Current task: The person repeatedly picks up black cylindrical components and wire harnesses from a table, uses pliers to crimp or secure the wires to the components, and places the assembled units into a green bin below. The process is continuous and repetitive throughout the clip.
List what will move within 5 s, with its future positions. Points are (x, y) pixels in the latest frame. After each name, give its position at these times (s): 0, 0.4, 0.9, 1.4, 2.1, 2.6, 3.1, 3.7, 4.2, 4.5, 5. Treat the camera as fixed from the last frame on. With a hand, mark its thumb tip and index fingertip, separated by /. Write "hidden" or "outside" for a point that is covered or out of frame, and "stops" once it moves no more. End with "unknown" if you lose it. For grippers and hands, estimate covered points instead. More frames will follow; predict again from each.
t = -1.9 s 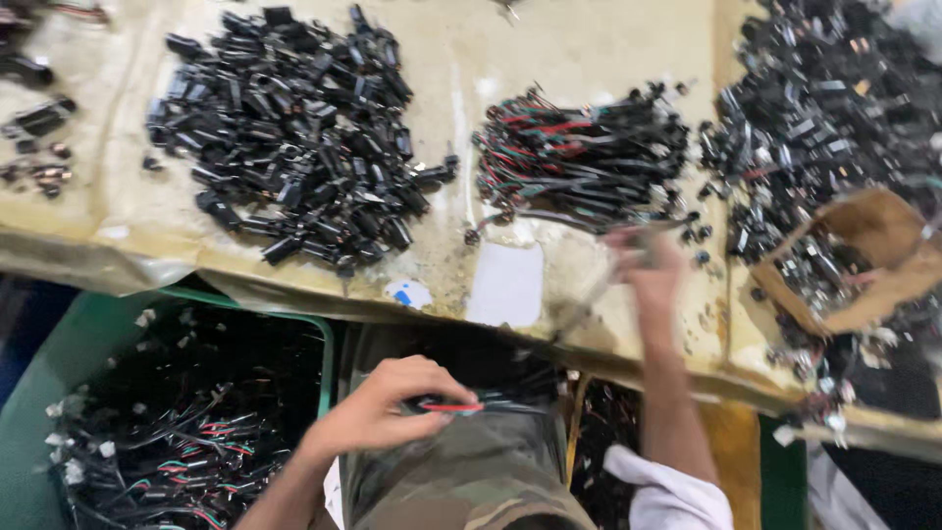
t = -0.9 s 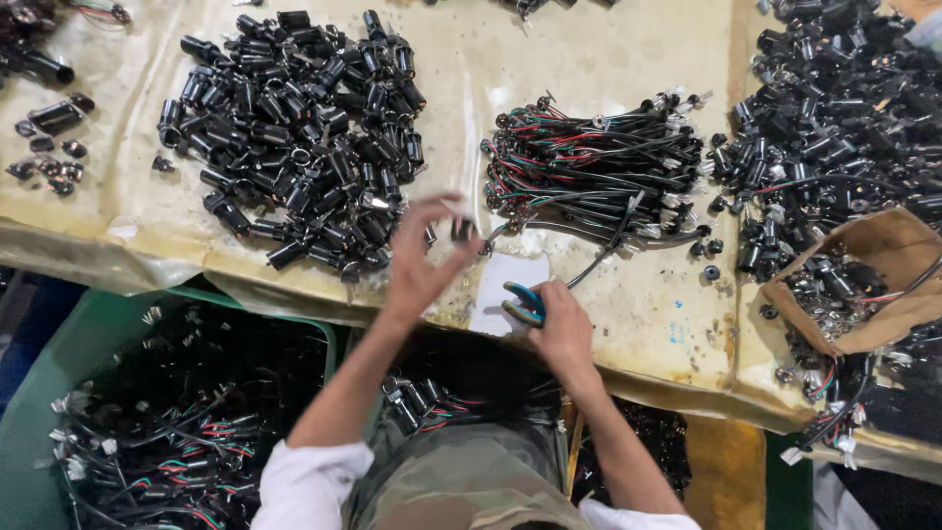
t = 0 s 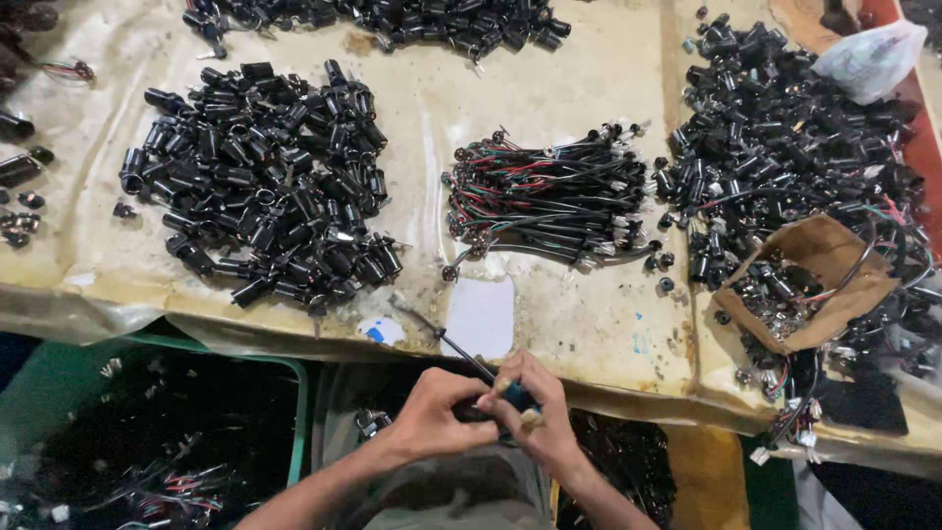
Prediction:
blue-handled pliers: (517, 399) (586, 421) (531, 250) (492, 336) (490, 328) (760, 339) (624, 415) (573, 413) (547, 280) (478, 188) (741, 190)
black cylindrical component: (471, 409) (497, 474) (406, 437) hidden hidden hidden hidden hidden hidden hidden hidden
black wire harness: (462, 353) (495, 383) (479, 464) (475, 424) hidden hidden hidden hidden hidden hidden hidden
black cylindrical component: hidden hidden hidden hidden (444, 297) (446, 332) (485, 393) (485, 457) (400, 457) (396, 415) hidden
black wire harness: hidden hidden hidden (547, 280) (544, 275) (656, 245) (579, 292) (472, 363) (463, 402) (484, 443) (503, 399)
black wire harness: hidden hidden hidden hidden hidden hidden (491, 282) (491, 282) (491, 282) (508, 280) (674, 101)
left hand: (491, 427)/(488, 406) (518, 494)/(500, 473) (418, 466)/(440, 434) (399, 379)/(424, 348) (461, 315)/(458, 302) (451, 329)/(462, 337) (500, 411)/(506, 393) (498, 468)/(492, 443) (423, 486)/(442, 464) (426, 453)/(429, 417) (378, 203)/(382, 162)
right hand: (479, 401)/(503, 387) (600, 423)/(563, 443) (498, 257)/(512, 251) (486, 326)/(490, 312) (496, 340)/(492, 316) (719, 312)/(717, 317) (568, 408)/(577, 390) (622, 427)/(562, 414) (517, 276)/(518, 290) (489, 200)/(498, 184) (666, 161)/(680, 156)

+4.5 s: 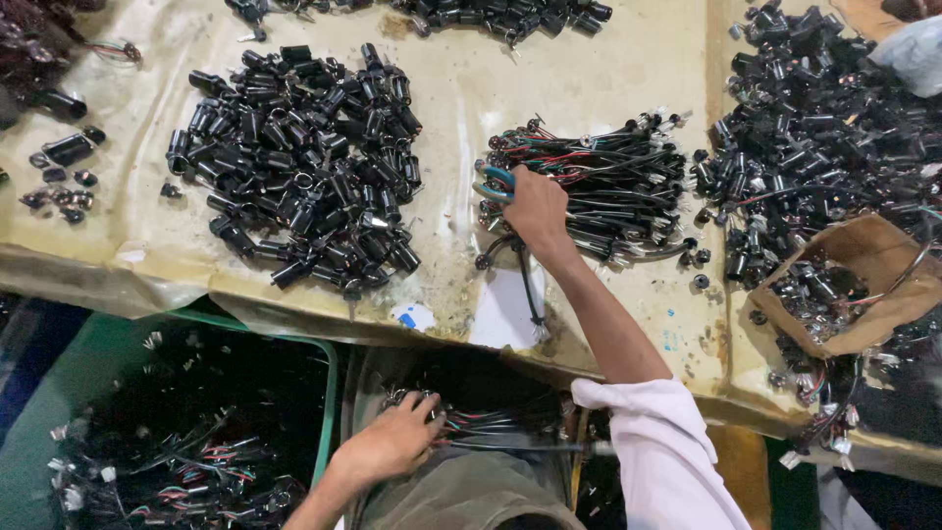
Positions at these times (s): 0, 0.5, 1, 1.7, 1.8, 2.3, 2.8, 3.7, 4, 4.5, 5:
blue-handled pliers: (497, 184) (774, 191) (545, 291) (503, 323) (504, 322) (505, 320) (506, 317) (517, 316) (539, 396) (607, 414) (565, 283)
black wire harness: (500, 439) (522, 397) hidden hidden hidden hidden hidden hidden hidden hidden hidden
black cylindrical component: hidden hidden (431, 168) (431, 168) (431, 168) (437, 178) (478, 211) (476, 339) (494, 407) (518, 456) (419, 456)
black wire harness: (525, 277) (707, 98) (558, 246) (549, 246) (550, 245) (552, 243) (556, 238) (555, 249) (505, 313) (506, 358) (512, 427)
left hand: (441, 447)/(444, 411) (398, 198)/(402, 157) (445, 222)/(433, 197) (476, 419)/(492, 393) (478, 410)/(499, 389) (421, 190)/(444, 182) (477, 226)/(487, 208) (495, 357)/(497, 337) (507, 436)/(504, 414) (529, 471)/(519, 448) (443, 483)/(467, 455)
right hand: (508, 196)/(517, 180) (695, 160)/(709, 155) (537, 320)/(533, 307) (495, 321)/(505, 300) (494, 322)/(504, 301) (493, 320)/(505, 303) (495, 318)/(508, 302) (511, 330)/(517, 308) (518, 416)/(521, 390) (649, 436)/(585, 429) (519, 293)/(531, 292)

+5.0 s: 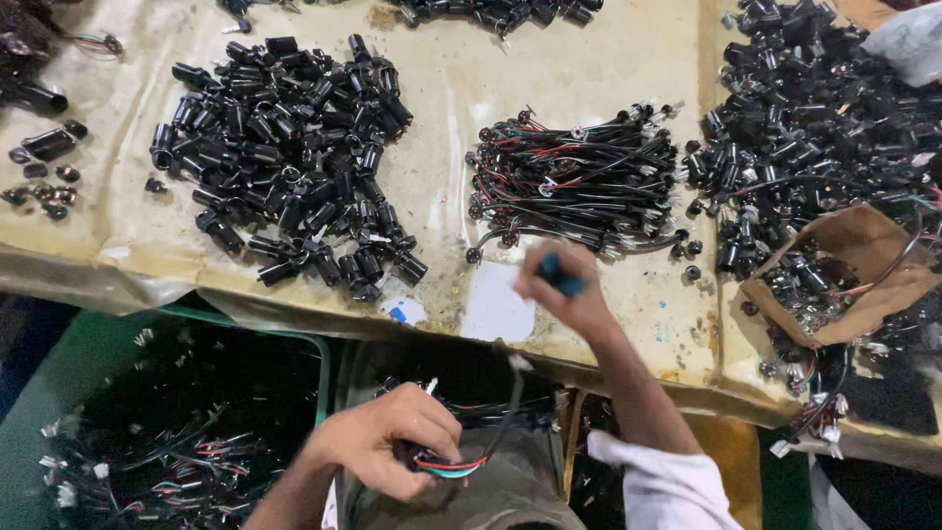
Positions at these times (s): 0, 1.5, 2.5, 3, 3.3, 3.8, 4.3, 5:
blue-handled pliers: (559, 274) (643, 363) (580, 403) (572, 189) (560, 200) (541, 254) (504, 277) (477, 299)
black cylindrical component: hidden (481, 370) (505, 417) (406, 398) hidden hidden hidden hidden
black wire harness: hidden (613, 279) (530, 326) (480, 406) (473, 412) hidden hidden hidden
left hand: (433, 475)/(458, 447) (505, 395)/(510, 372) (528, 438)/(502, 416) (430, 433)/(450, 391) (433, 338)/(435, 313) (401, 218)/(372, 196) (382, 232)/(336, 195) (437, 224)/(422, 202)
right hand: (512, 284)/(525, 283) (591, 336)/(600, 333) (576, 417)/(551, 411) (576, 196)/(578, 175) (569, 206)/(565, 186) (544, 256)/(539, 236) (499, 291)/(496, 262) (477, 307)/(475, 286)

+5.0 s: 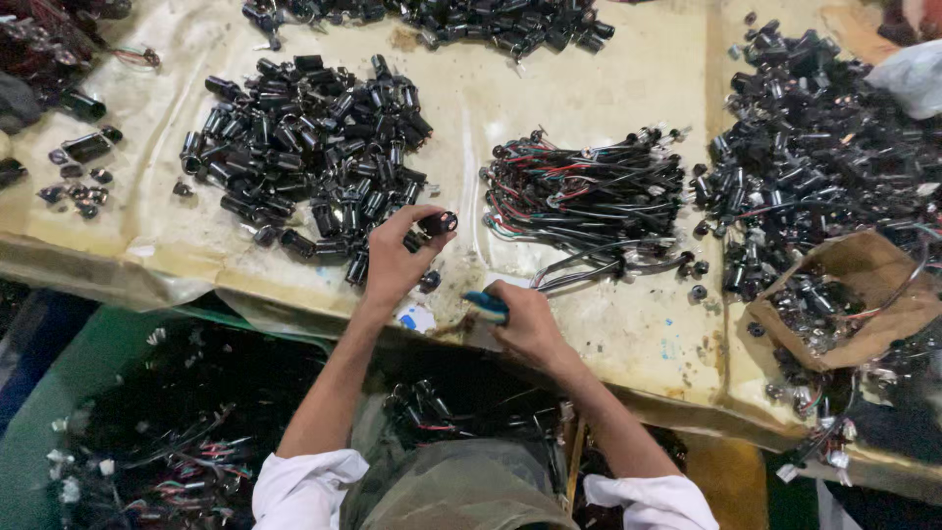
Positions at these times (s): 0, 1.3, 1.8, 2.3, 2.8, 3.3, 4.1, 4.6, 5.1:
blue-handled pliers: (487, 308) (559, 343) (559, 368) (560, 394) (560, 421) (638, 429) (569, 248) (527, 308) (499, 310)
black cylindrical component: (434, 225) (438, 332) (454, 332) (439, 352) (501, 430) (514, 447) (436, 431) hidden hidden
black wire harness: (567, 268) (552, 281) (538, 303) (525, 324) (511, 346) (535, 366) (532, 433) hidden hidden
black wire harness: hidden (581, 248) (581, 248) (581, 248) (581, 248) (581, 248) (569, 243) (589, 259) (572, 266)
left hand: (451, 233)/(438, 211) (440, 315)/(451, 330) (472, 344)/(476, 329) (458, 363)/(461, 349) (523, 454)/(521, 433) (520, 446)/(520, 435) (464, 452)/(488, 431) (424, 339)/(445, 308) (466, 269)/(457, 236)
right hand: (487, 316)/(485, 295) (513, 336)/(528, 326) unknown

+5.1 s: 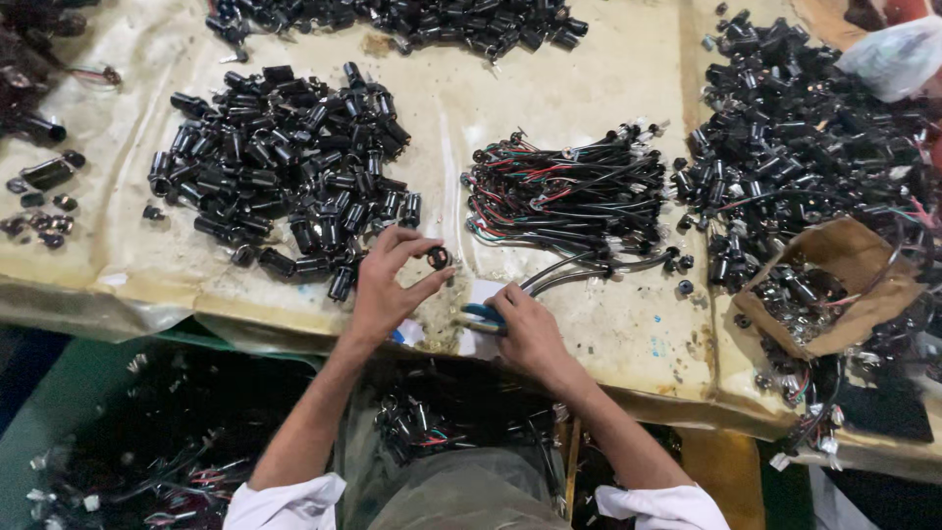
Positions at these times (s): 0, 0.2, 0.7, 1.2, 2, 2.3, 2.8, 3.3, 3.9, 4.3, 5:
blue-handled pliers: (484, 318) (487, 320) (578, 357) (908, 305) (521, 379) (596, 409) (658, 353) (506, 356) (518, 332) (522, 337) (598, 367)
black cylindrical component: (437, 258) (453, 266) (452, 350) (436, 354) (476, 398) (507, 466) (409, 460) hidden hidden hidden hidden
black wire harness: (552, 269) (545, 273) (565, 281) (837, 267) (508, 308) (521, 362) (508, 423) hidden hidden hidden hidden
black cylindrical component: hidden hidden hidden hidden hidden hidden hidden hidden (443, 300) (454, 316) (480, 374)
black wire harness: (567, 280) (567, 280) (567, 280) (567, 280) (567, 280) (567, 280) (567, 280) (566, 294) (599, 306) stops
left hand: (447, 279)/(436, 246) (463, 283)/(452, 250) (440, 341)/(463, 340) (436, 343)/(446, 350) (494, 411)/(492, 391) (526, 487)/(512, 462) (439, 471)/(460, 449) (435, 293)/(429, 277) (463, 309)/(442, 282) (460, 334)/(473, 313) (499, 399)/(499, 374)
right hand: (499, 334)/(492, 308) (493, 332)/(495, 310) (530, 344)/(546, 335) outside (487, 383)/(513, 373) (623, 420)/(572, 432) (609, 357)/(610, 356) (500, 364)/(502, 341) (519, 351)/(525, 315) (527, 355)/(524, 322) (543, 364)/(558, 355)

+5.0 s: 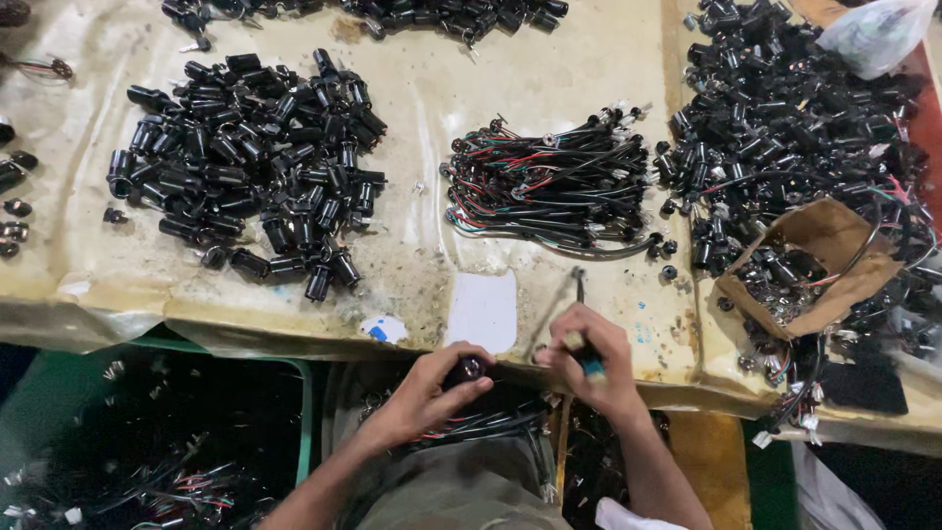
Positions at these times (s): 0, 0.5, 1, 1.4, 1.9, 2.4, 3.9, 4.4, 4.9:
blue-handled pliers: (586, 358) (519, 385) (575, 391) (523, 297) (518, 305) (519, 303) (601, 326) outside (878, 227)
empty brown cardboard box: hidden hidden hidden hidden hidden hidden (484, 267) outside hidden
black cylindrical component: (467, 370) (465, 400) (489, 448) (396, 432) (396, 432) (396, 432) hidden hidden hidden
black wire harness: (580, 294) (475, 315) (488, 350) (509, 410) (509, 410) (509, 410) (509, 410) (529, 396) (532, 438)
left hand: (487, 393)/(487, 367) (485, 412)/(482, 392) (501, 465)/(494, 442) (360, 442)/(378, 389) outside (11, 344)/outside (404, 326)/(356, 255) (542, 444)/(520, 414) (527, 449)/(537, 428)
right hand: (530, 356)/(546, 346) (481, 395)/(504, 378) (588, 388)/(558, 405) (506, 301)/(525, 295) (497, 308)/(518, 301) (499, 303)/(518, 297) (568, 337)/(584, 314) outside (939, 178)/(883, 206)

